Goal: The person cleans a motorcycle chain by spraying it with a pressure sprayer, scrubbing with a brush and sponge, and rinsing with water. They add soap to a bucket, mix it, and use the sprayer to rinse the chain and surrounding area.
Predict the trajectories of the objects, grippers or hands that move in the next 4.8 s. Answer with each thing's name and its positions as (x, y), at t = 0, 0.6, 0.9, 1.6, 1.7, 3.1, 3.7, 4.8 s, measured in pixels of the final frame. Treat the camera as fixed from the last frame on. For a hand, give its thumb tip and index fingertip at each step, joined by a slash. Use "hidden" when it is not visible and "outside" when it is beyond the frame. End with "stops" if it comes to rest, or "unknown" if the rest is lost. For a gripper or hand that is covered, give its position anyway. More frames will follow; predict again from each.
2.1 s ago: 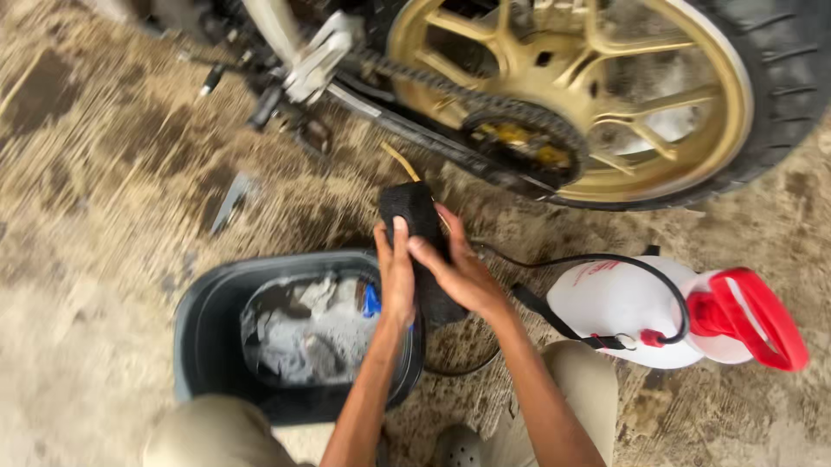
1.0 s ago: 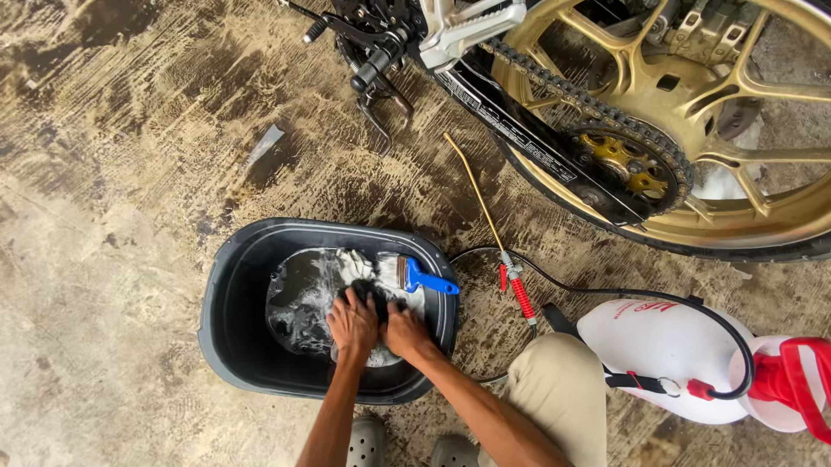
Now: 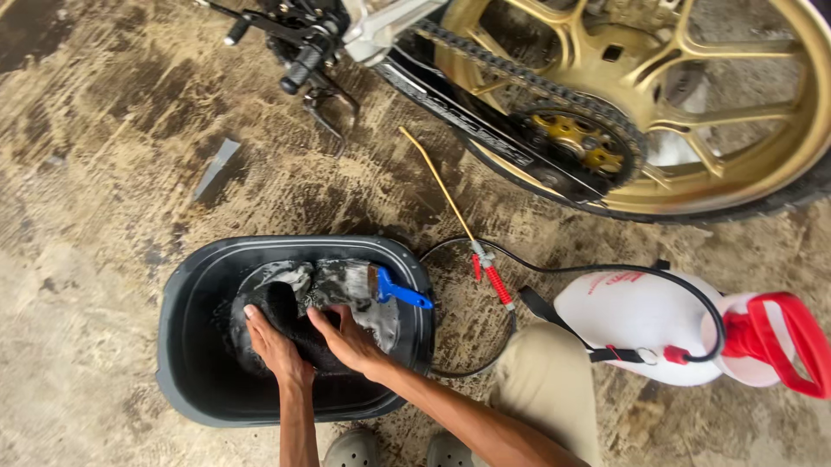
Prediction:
black sponge: (299, 324) (338, 316) (326, 280) (580, 188) (571, 181) (558, 195) (549, 173) (574, 193)
left hand: (250, 315)/(265, 298) (329, 299)/(332, 297) (315, 273)/(296, 258) (560, 198)/(573, 183) (556, 203)/(561, 186) (549, 208)/(551, 184) (534, 195)/(534, 171) (574, 169)/(547, 165)
right hand: (311, 314)/(332, 307) (340, 284)/(344, 295) (361, 256)/(366, 276) (594, 233)/(587, 227) (590, 227)/(587, 213) (618, 221)/(604, 220) (619, 184)/(638, 170) (650, 159)/(619, 156)

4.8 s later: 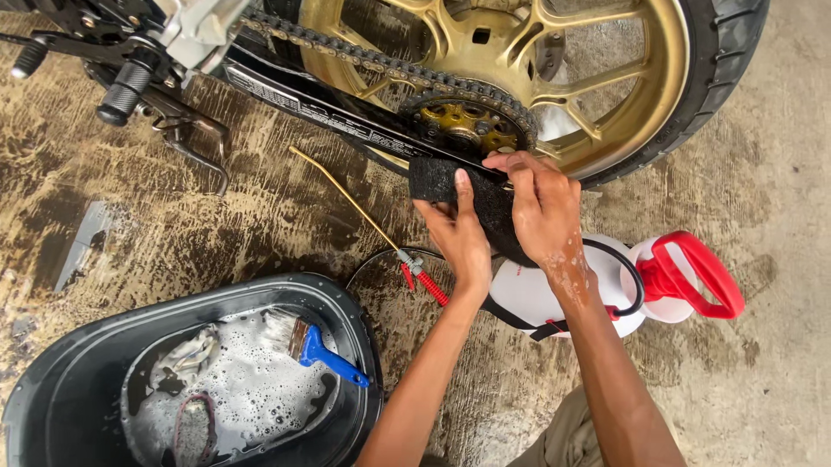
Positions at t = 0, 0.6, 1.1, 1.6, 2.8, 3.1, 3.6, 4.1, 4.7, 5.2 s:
black sponge: (474, 201) (465, 192) (450, 179) (436, 166) (460, 173) (311, 130) (296, 122) (264, 114) (261, 99) (389, 176)
left hand: (466, 179)/(444, 179) (469, 182)/(446, 172) (446, 205)/(432, 178) (436, 187)/(424, 161) (465, 187)/(454, 180) (290, 119)/(280, 121) (241, 91)/(231, 100) (212, 93)/(195, 111) (214, 75)/(212, 77) (334, 169)/(343, 166)
right hand: (519, 158)/(495, 160) (514, 161)/(488, 162) (532, 152)/(494, 160) (538, 147)/(493, 160) (506, 158)/(488, 156) (507, 164)/(489, 158) (499, 159)/(477, 145) (482, 172)/(472, 157) (487, 179)/(480, 162) (487, 179)/(476, 161)

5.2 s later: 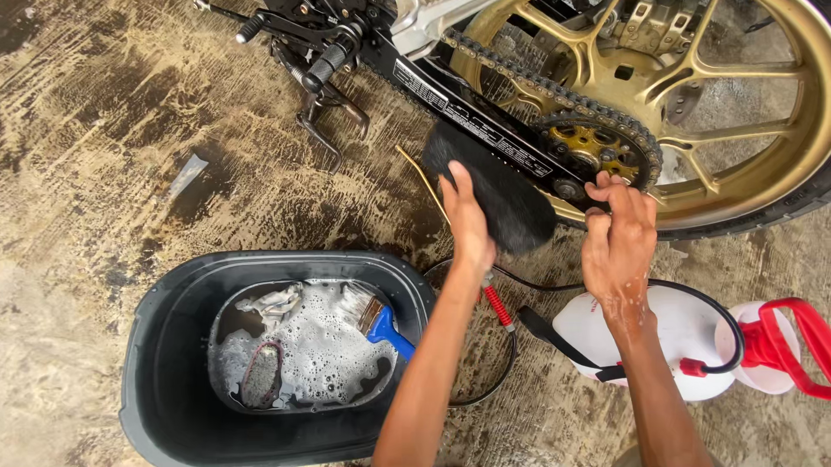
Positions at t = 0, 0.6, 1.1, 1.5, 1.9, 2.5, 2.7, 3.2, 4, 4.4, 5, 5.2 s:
black sponge: (491, 188) (446, 148) (423, 191) (433, 161) (440, 160) (503, 217) (502, 231) (538, 255) (614, 325) (555, 268) (559, 293) (588, 267)
left hand: (451, 166)/(446, 169) (410, 117)/(405, 122) (377, 157)/(397, 143) (389, 125)/(401, 121) (392, 121)/(409, 111) (472, 170)/(485, 170) (470, 177)/(468, 171) (510, 207)/(524, 204) (623, 285)/(615, 269) (535, 251)/(543, 236) (529, 291)/(553, 263) (543, 247)/(551, 240)
right hand: (601, 212)/(594, 193) (593, 223)/(597, 197) (595, 220)/(596, 196) (586, 223)/(593, 198) (581, 222)/(597, 196) (620, 227)/(602, 203) (658, 226)/(592, 206) (640, 217)/(589, 208) (671, 230)/(608, 216) (556, 276)/(563, 264) (566, 266)/(602, 251) (569, 268)/(603, 249)

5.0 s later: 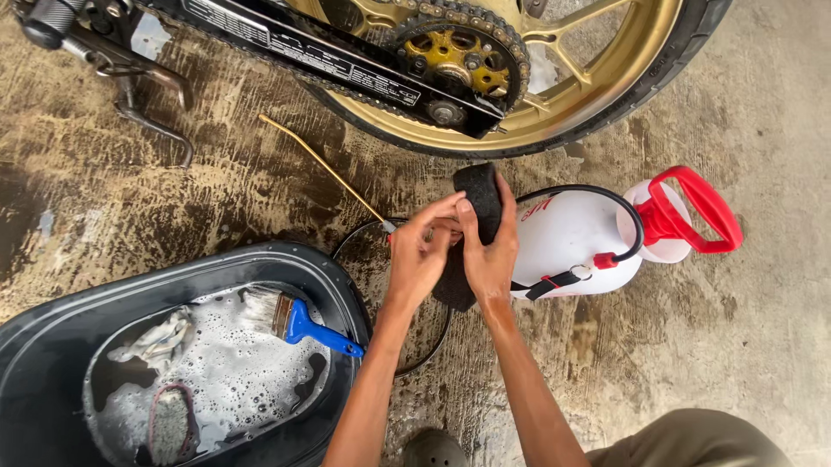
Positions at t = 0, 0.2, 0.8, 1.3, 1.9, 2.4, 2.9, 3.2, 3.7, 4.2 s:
black sponge: (470, 231) (486, 196) (486, 172) (495, 144) (363, 244) (272, 325) (262, 326) (268, 348) (273, 376) hidden
left hand: (442, 238)/(457, 201) (437, 190)/(446, 179) (471, 176)/(464, 186) (436, 203)/(448, 203) (331, 210)/(303, 174) (273, 327)/(236, 318) (262, 328)/(236, 327) (272, 339)/(255, 348) (262, 347)/(259, 375) (213, 382)/(210, 358)
right hand: (464, 202)/(499, 174) (469, 203)/(494, 172) (476, 177)/(488, 152) (478, 171)/(491, 153) (369, 218)/(373, 200) (266, 358)/(278, 335) (285, 330)/(287, 315) (290, 350)/(293, 334) (270, 374)/(273, 338) (209, 384)/(202, 360)

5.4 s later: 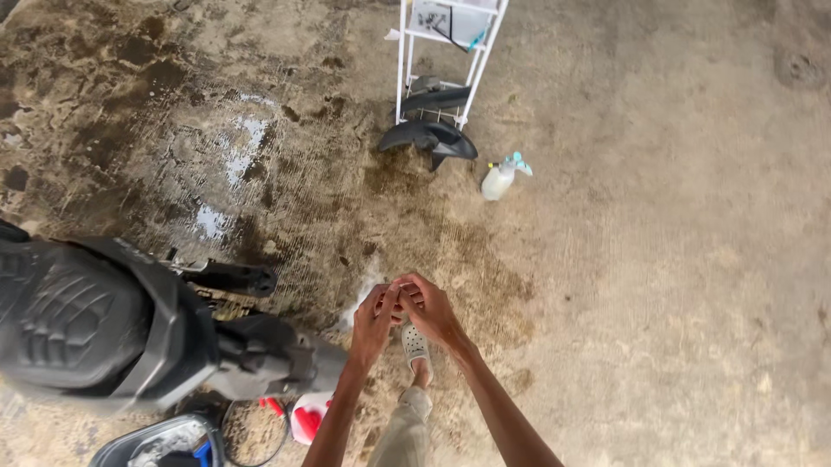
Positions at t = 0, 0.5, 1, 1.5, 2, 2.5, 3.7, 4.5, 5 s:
green dish soap bottle: hidden outside outside outside outside (412, 22) (374, 371) outside outside
left hand: (391, 284)/(398, 285) (442, 151)/(446, 158) (428, 54)/(430, 56) (463, 4)/outside outside (415, 41)/(402, 34) (366, 373)/(353, 387) outside outside
right hand: (401, 288)/(396, 279) (447, 155)/(444, 152) (435, 34)/(437, 35) outside outside (401, 16)/outside (346, 368)/(336, 373) outside outside

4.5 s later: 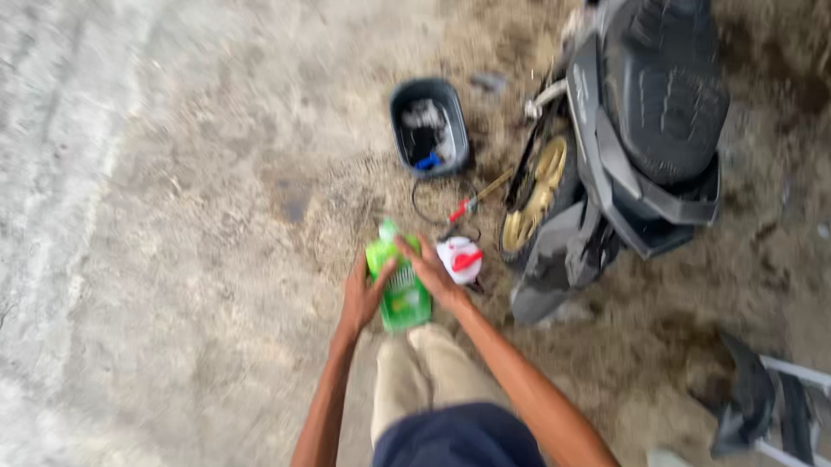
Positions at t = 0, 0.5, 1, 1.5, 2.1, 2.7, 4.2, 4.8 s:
green dish soap bottle: (399, 279) (424, 162) (444, 111) (469, 126) (471, 140) (469, 132) (493, 92) (493, 93)
left hand: (393, 261)/(385, 249) (429, 146)/(426, 148) (453, 99)/(448, 111) (479, 109)/(474, 130) (476, 125)/(473, 141) (476, 122)/(475, 140) (484, 96)/(498, 89) (486, 93)/(498, 85)
right hand: (402, 249)/(401, 243) (443, 131)/(439, 149) (473, 100)/(457, 112) (487, 116)/(471, 133) (487, 129)/(481, 155) (476, 124)/(485, 120) (482, 101)/(493, 104) (485, 102)/(494, 103)

